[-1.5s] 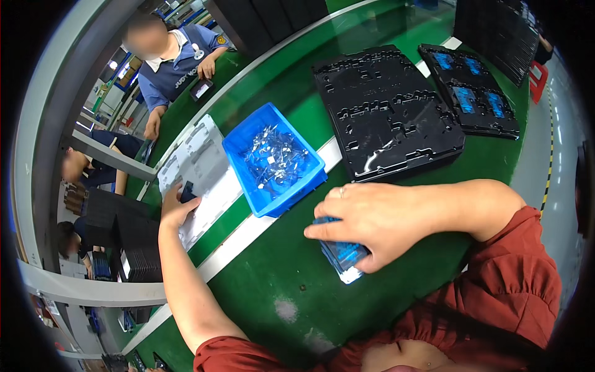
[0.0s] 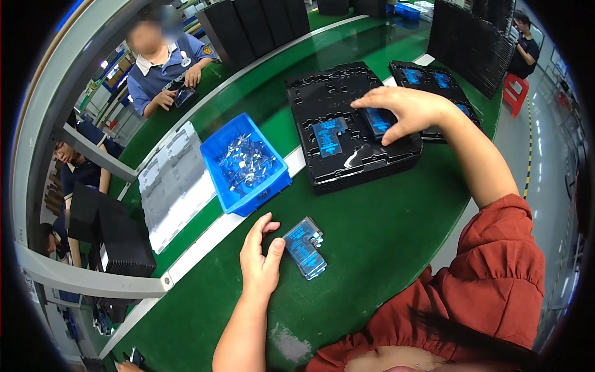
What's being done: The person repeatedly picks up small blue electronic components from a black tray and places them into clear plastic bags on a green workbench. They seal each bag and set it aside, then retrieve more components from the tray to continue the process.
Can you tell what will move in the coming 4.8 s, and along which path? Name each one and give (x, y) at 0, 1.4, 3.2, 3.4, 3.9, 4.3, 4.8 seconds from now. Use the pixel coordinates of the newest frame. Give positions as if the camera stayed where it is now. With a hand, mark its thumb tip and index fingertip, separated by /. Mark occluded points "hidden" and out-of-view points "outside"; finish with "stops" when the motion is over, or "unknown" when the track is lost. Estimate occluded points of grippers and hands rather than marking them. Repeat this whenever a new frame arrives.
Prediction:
black molded plastic tray: (351, 119) (351, 119) (350, 101) (353, 101) (359, 104) (423, 89) (433, 97)
blue L-shaped battery: (378, 122) (460, 113) stops
blue L-shaped battery: hidden (310, 101) (410, 73) stops
silvery anti-static bag: hidden hidden hidden hidden (196, 345) (196, 345) (217, 345)
silvery anti-static bag: hidden hidden hidden hidden (161, 352) (162, 345) (180, 318)
left hand: (284, 238)/(267, 216) (331, 267)/(301, 217) (154, 329)/(140, 319) (158, 325)/(146, 317) (182, 326)/(170, 329) (168, 330)/(157, 336) (192, 314)/(178, 314)
right hand: (389, 141)/(355, 104) (314, 122)/(294, 82) (398, 92)/(398, 90) (401, 83)/(399, 87) (406, 96)/(401, 82) (462, 96)/(455, 85) (466, 107)/(470, 102)

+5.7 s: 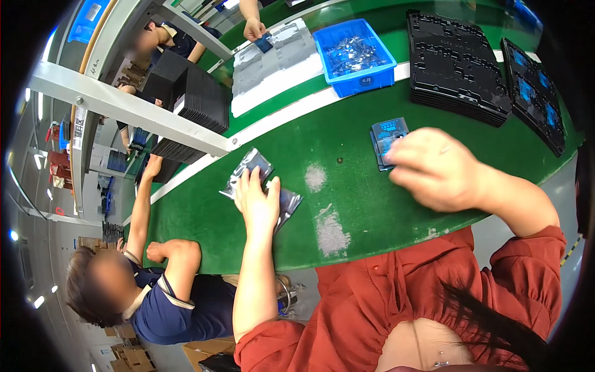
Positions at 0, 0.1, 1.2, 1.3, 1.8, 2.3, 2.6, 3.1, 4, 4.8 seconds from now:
silvery anti-static bag: (282, 200) (282, 195) (345, 183) (347, 189) (333, 208) (306, 170) (307, 169) (329, 159) (339, 153) (342, 164)
silvery anti-static bag: (246, 173) (246, 173) (264, 200) stops
blue L-shaped battery: hidden hidden hidden hidden hidden hidden hidden hidden (347, 150) (348, 168)
left hand: (275, 181)/(255, 169) (271, 172)/(256, 165) (343, 166)/(339, 168) (348, 172)/(343, 174) (355, 182)/(352, 187) (301, 139)/(306, 146) (309, 140)/(315, 142) (332, 147)/(328, 126) (339, 163)/(331, 157) (345, 160)/(339, 156)
right hand: (408, 177)/(403, 167) (378, 225)/(379, 213) (355, 171)/(356, 159) (357, 178)/(361, 168) (380, 211)/(386, 201) (350, 80)/(346, 72) (339, 100)/(332, 82) (342, 136)/(348, 150) (345, 137)/(349, 133) (352, 153)/(356, 148)

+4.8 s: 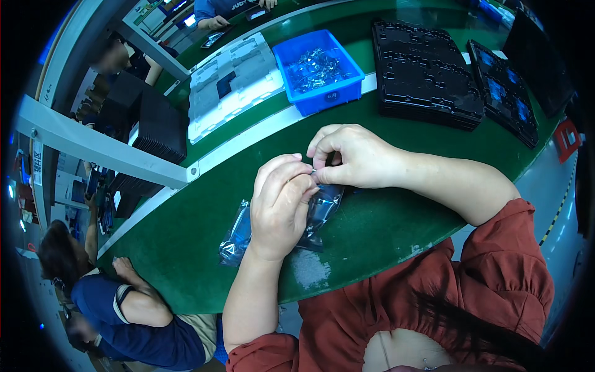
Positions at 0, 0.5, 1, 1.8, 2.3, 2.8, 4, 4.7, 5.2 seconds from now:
silvery anti-static bag: (319, 200) (322, 177) (322, 189) (210, 201) (218, 183) stops
silvery anti-static bag: (237, 235) (237, 235) (237, 235) (237, 235) (262, 223) (335, 224) (277, 212) (289, 213) (314, 198)
blue L-shaped battery: (321, 195) (317, 158) (322, 156) (353, 156) (355, 153) (358, 149) stops
left hand: (317, 186)/(310, 183) (318, 179)/(303, 157) (321, 198)/(304, 166) (195, 191)/(184, 182) (244, 197)/(238, 198) (314, 195)/(310, 195) (266, 167)/(271, 178) (281, 167)/(287, 172) (312, 189)/(310, 160)
right hand: (323, 176)/(326, 170) (316, 136)/(319, 137) (321, 135)/(322, 139) (346, 128)/(347, 119) (330, 184)/(330, 174) (325, 198)/(331, 192) (375, 295)/(379, 288) (307, 191)/(316, 192) (311, 159)/(319, 176)

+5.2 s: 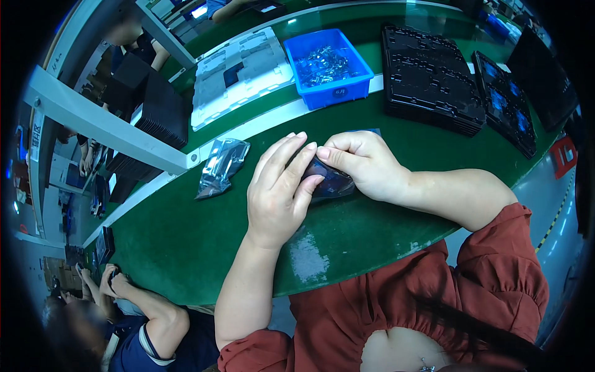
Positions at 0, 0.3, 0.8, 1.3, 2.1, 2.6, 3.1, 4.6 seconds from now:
silvery anti-static bag: (327, 179) (329, 183) (323, 181) (318, 177) (308, 188) (285, 180) (269, 178) (271, 165)
silvery anti-static bag: hidden hidden hidden hidden hidden hidden (153, 237) (317, 154)
blue L-shaped battery: hidden hidden hidden hidden (308, 168) (323, 120) (358, 154) hidden
left hand: (316, 179)/(317, 149) (321, 178)/(314, 172) (321, 190)/(308, 186) (314, 187)/(310, 181) (311, 183)/(301, 179) (284, 169)/(271, 144) (263, 169)/(234, 138) (351, 241)/(338, 176)
right hand: (317, 150)/(323, 167) (315, 156)/(321, 172) (314, 155)/(321, 152) (319, 168)/(330, 175) (317, 171)/(322, 161) (337, 101)/(336, 109) (352, 129)/(363, 117) (334, 135)/(315, 128)

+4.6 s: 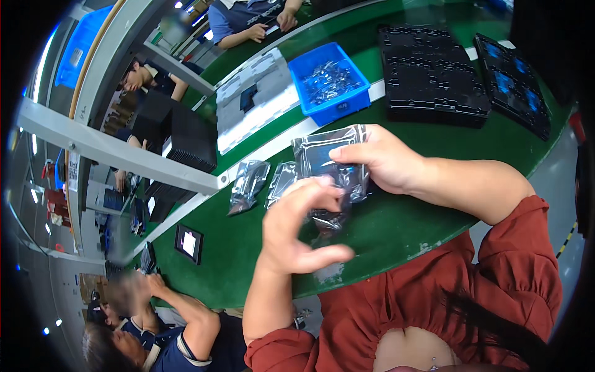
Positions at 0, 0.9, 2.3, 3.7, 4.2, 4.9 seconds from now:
silvery anti-static bag: (248, 185) (248, 185) (248, 185) (248, 185) (248, 185) (264, 177)
silvery anti-static bag: (331, 166) (341, 231) (319, 208) (317, 209) (267, 196) (283, 215)
blue L-shaped battery: hidden hidden hidden (324, 168) (365, 162) (361, 174)
left hand: (352, 244)/(332, 190) (337, 203)/(335, 203) (300, 183)/(304, 181) (299, 179)/(303, 177) (242, 182)/(242, 175) (300, 197)/(256, 168)
right hand: (333, 151)/(317, 146) (347, 213)/(355, 201) (336, 195)/(330, 188) (334, 145)/(336, 147) (356, 135)/(360, 120) (370, 188)/(356, 146)

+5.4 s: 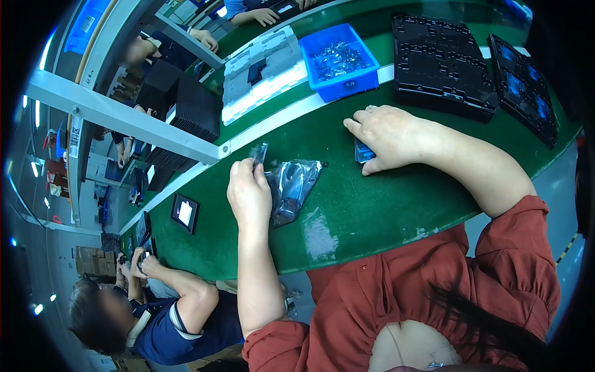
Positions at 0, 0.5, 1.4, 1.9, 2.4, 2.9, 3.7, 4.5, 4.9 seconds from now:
silvery anti-static bag: (258, 160) (279, 186) outside hidden hidden hidden hidden hidden hidden
silvery anti-static bag: (293, 189) (311, 189) outside hidden hidden hidden hidden hidden hidden
silvery anti-static bag: (281, 193) (294, 191) outside hidden hidden hidden hidden hidden hidden
silvery anti-static bag: hidden hidden (167, 230) (167, 230) (171, 219) (173, 156) (317, 160) (336, 204) (327, 194)
left hand: (259, 166)/(255, 162) (324, 207)/(299, 182) outside (192, 359)/(186, 356) (175, 221)/(161, 224) (189, 168)/(187, 167) (300, 148)/(299, 138) (337, 178)/(334, 183) (321, 165)/(324, 172)
right hand: (372, 169)/(356, 122) (366, 166)/(359, 127) (373, 163)/(348, 114) (375, 163)/(352, 116) (374, 170)/(354, 123) (342, 177)/(330, 139) (319, 171)/(315, 157) (347, 182)/(356, 174) (365, 224)/(374, 212)

